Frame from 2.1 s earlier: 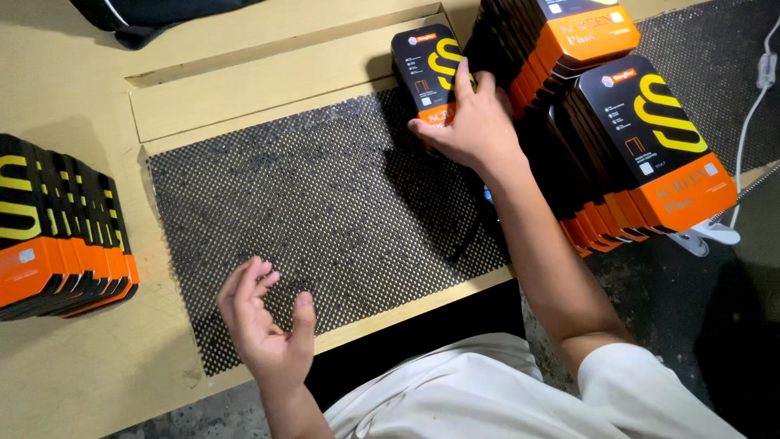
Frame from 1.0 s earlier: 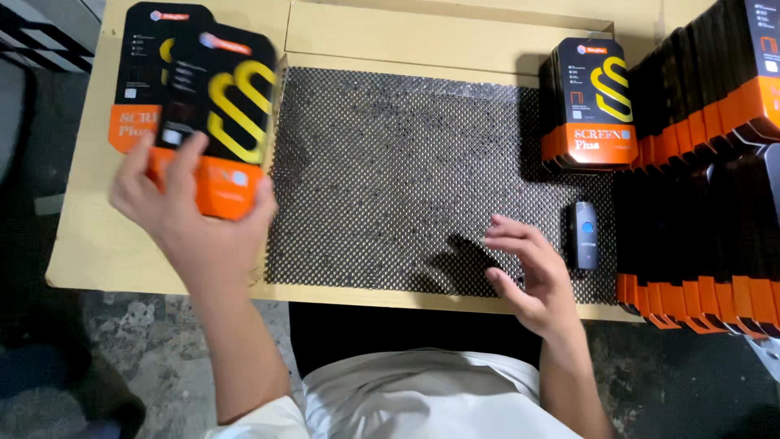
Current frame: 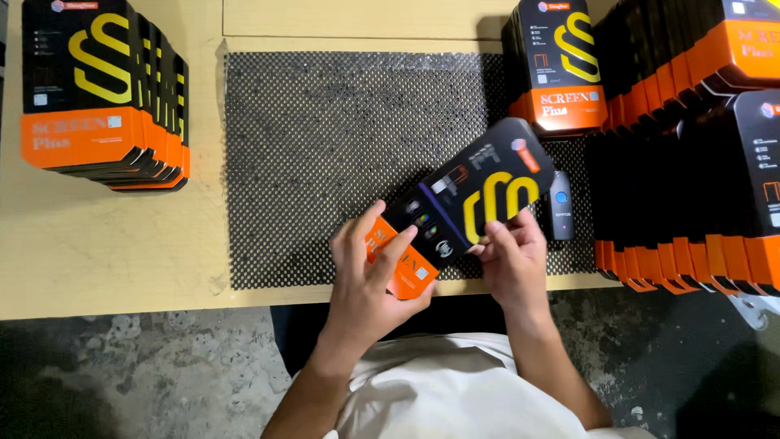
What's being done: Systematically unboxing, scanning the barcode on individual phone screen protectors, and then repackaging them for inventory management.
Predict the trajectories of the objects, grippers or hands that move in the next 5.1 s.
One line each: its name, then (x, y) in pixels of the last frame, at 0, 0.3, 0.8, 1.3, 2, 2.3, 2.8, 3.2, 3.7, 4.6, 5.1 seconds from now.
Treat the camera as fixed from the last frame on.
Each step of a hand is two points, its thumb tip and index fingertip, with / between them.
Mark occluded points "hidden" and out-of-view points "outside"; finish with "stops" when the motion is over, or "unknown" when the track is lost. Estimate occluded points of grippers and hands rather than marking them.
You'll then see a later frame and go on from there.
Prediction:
black tin case with yellow logo: (478, 201) (490, 199) (440, 203) (434, 204) (434, 199) (428, 204) (427, 206) (424, 210) (403, 204) (403, 213) (403, 213)
orange cardboard sleeve: (396, 260) (312, 224) (292, 218) stops
left hand: (430, 280)/(416, 226) (346, 250)/(313, 186) (421, 278)/(403, 204) (472, 269)/(450, 214) (473, 262)/(453, 208) (393, 269)/(368, 202) (450, 282)/(422, 221) (412, 266)/(382, 212) (362, 249)/(337, 214) (433, 267)/(415, 235) (429, 271)/(409, 225)
right hand: (492, 221)/(494, 205) (514, 208)/(510, 202) (464, 210)/(456, 168) (455, 239)/(472, 190) (466, 243)/(483, 191) (467, 241)/(474, 194) (455, 246)/(463, 201) (446, 242)/(445, 200) (459, 238)/(464, 199) (446, 156)/(453, 149) (463, 157)/(470, 139)

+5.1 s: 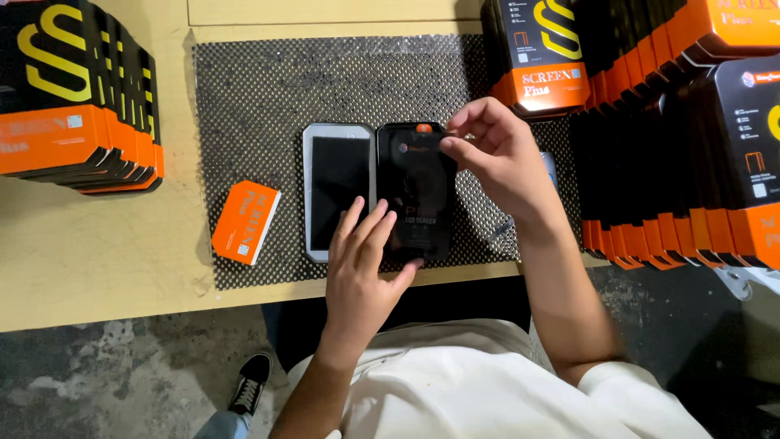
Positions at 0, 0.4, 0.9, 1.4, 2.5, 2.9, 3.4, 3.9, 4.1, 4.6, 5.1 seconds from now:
phone LCD screen with red back: (419, 195) (469, 190) (454, 217) (458, 217) (429, 121) (441, 126) (399, 116) (396, 116) (392, 124) (406, 120) (431, 142)
clear printed protective film: (419, 193) (469, 187) (455, 214) (457, 215) (529, 268) (532, 270) (434, 267) (391, 262) (386, 268) (397, 276) (442, 273)
left hand: (417, 258)/(394, 212) (423, 287)/(418, 253) (443, 285)/(454, 286) (448, 292)/(456, 285) (439, 232)/(416, 221) (440, 238)/(417, 226) (392, 214)/(402, 216) (424, 213)/(430, 210) (425, 209)/(430, 204) (405, 214)/(411, 205) (397, 235)/(419, 221)
right hand: (445, 140)/(452, 122) (527, 128)/(523, 103) (500, 153)/(485, 141) (484, 149)/(485, 148) (619, 282)/(609, 274) (627, 291)/(620, 281) (440, 357)/(450, 373) (286, 356)/(295, 365) (269, 350)/(263, 345) (325, 356)/(324, 376) (465, 289)/(455, 297)

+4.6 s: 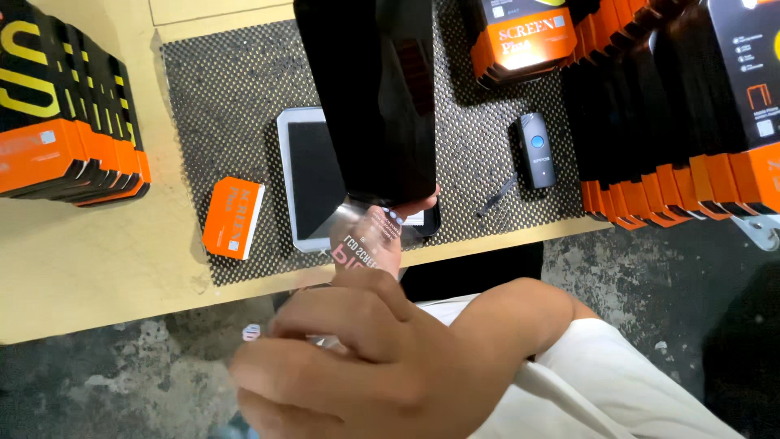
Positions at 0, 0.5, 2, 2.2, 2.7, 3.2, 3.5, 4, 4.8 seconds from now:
phone LCD screen with red back: (374, 95) (402, 116) (415, 160) (410, 159) (417, 159) (426, 163) (422, 177) (418, 180) (365, 157)
clear printed protective film: (351, 259) (381, 254) (411, 159) (411, 156) (418, 158) (426, 160) (422, 175) (418, 178) hidden
left hand: (385, 194)/(390, 184) (377, 216)/(401, 199) (407, 249)/(400, 245) (400, 247)/(398, 235) (407, 244)/(407, 234) (414, 237)/(395, 201) (403, 190)/(404, 183) (371, 194)/(390, 191) (375, 212)/(399, 162)
right hand: (262, 347)/(266, 366) (400, 267)/(391, 276) (468, 136)/(439, 88) (520, 103)/(485, 45) (439, 227)/(423, 196) (445, 213)/(435, 194) (441, 221)/(431, 202) (438, 225)/(429, 203) (408, 248)/(425, 178)

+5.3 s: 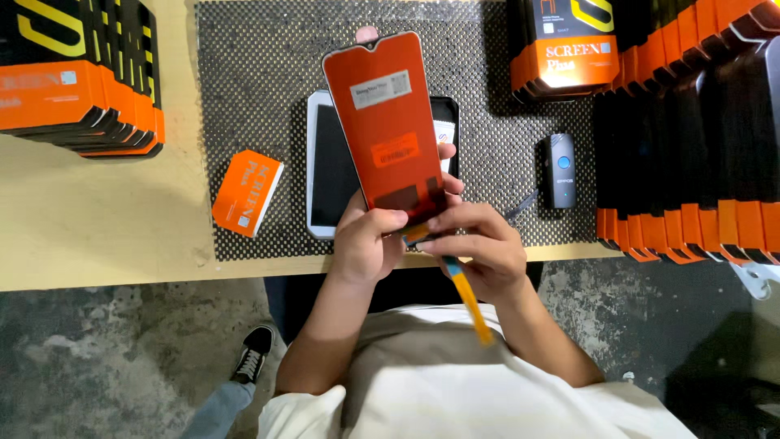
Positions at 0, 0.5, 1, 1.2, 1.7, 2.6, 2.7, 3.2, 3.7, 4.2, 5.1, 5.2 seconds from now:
phone LCD screen with red back: (389, 132) (420, 132) (428, 126) (418, 119) (412, 111) (438, 159) (437, 159) (427, 152) (420, 173) (420, 170) stops
small handheld barcode scanner: (562, 171) (562, 171) (562, 171) (562, 171) (562, 171) (562, 171) (562, 171) (562, 171) (568, 165) (581, 191) (550, 298) (550, 297)
left hand: (404, 212)/(435, 157) (413, 188)/(463, 132) (413, 172)/(463, 123) (404, 165)/(449, 112) (403, 163)/(446, 107) (456, 255)/(473, 235) (458, 257)/(473, 223) (463, 258)/(478, 202) (449, 270)/(482, 233) (442, 267)/(465, 207) (436, 263)/(458, 197) (438, 263)/(459, 198)
right hand: (426, 254)/(425, 246) (459, 264)/(453, 257) (456, 275)/(454, 272) (461, 298)/(455, 296) (480, 341)/(468, 334) (480, 268)/(494, 238) (479, 267)/(502, 238) (522, 322)/(529, 304) (543, 194)/(568, 160) (566, 204)/(590, 177) (524, 309)/(563, 294) (524, 307)/(563, 292)

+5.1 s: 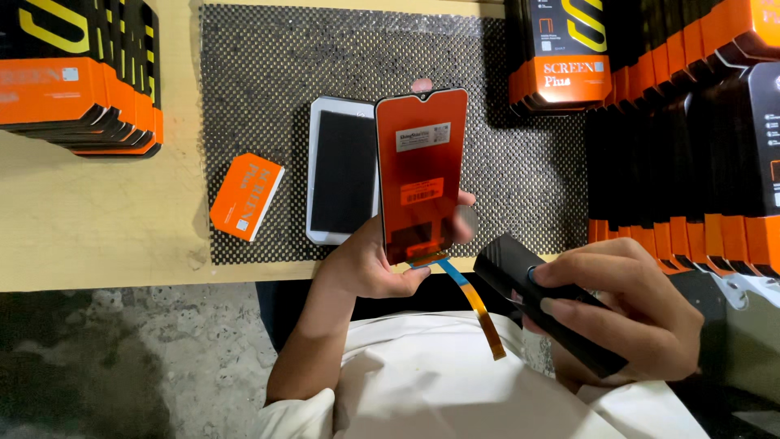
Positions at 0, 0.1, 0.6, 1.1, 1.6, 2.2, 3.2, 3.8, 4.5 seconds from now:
black tin case with yellow logo: (356, 172) (356, 172) (356, 172) (356, 172) (356, 172) (387, 173) (423, 172) stops
phone LCD screen with red back: (420, 174) (418, 174) (416, 169) (415, 158) (478, 175) (430, 170) (421, 174) hidden hidden
small handheld barcode scanner: (548, 305) (548, 304) (562, 179) (558, 191) (561, 185) stops
left hand: (435, 269)/(458, 205) (437, 269)/(459, 206) (431, 258)/(452, 199) (425, 234)/(430, 166) (475, 236)/(439, 172) (355, 235)/(324, 192) (402, 238)/(367, 185) (461, 242)/(453, 198) (460, 242)/(455, 201)
right hand: (522, 315)/(561, 301) (523, 313)/(561, 299) (550, 184)/(556, 169) (534, 212)/(556, 182) (466, 225)/(466, 182) (438, 187)/(471, 117) (454, 183)/(461, 141) (460, 202)/(456, 164) (459, 203)/(459, 166)

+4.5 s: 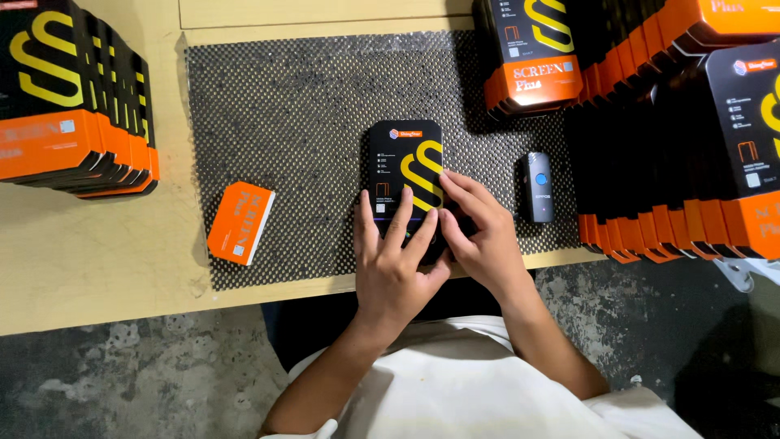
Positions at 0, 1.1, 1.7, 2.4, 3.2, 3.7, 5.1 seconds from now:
black tin case with yellow logo: (405, 189) (412, 192) (429, 178) (422, 175) (420, 179) (445, 164) (446, 161)
orange cardboard sleeve: (241, 223) (241, 223) (241, 223) (241, 223) (241, 223) (241, 223) (268, 253)
left hand: (448, 250)/(437, 211) (437, 257)/(438, 226) (416, 248)/(377, 178) (434, 255)/(373, 180) (437, 258)/(371, 180) (288, 226)/(268, 185) (280, 281)/(242, 245)
right hand: (442, 212)/(438, 177) (458, 196)/(471, 146) (472, 170)/(477, 127) (445, 198)/(461, 141) (434, 221)/(424, 181) (465, 203)/(459, 173) (467, 197)/(470, 171)

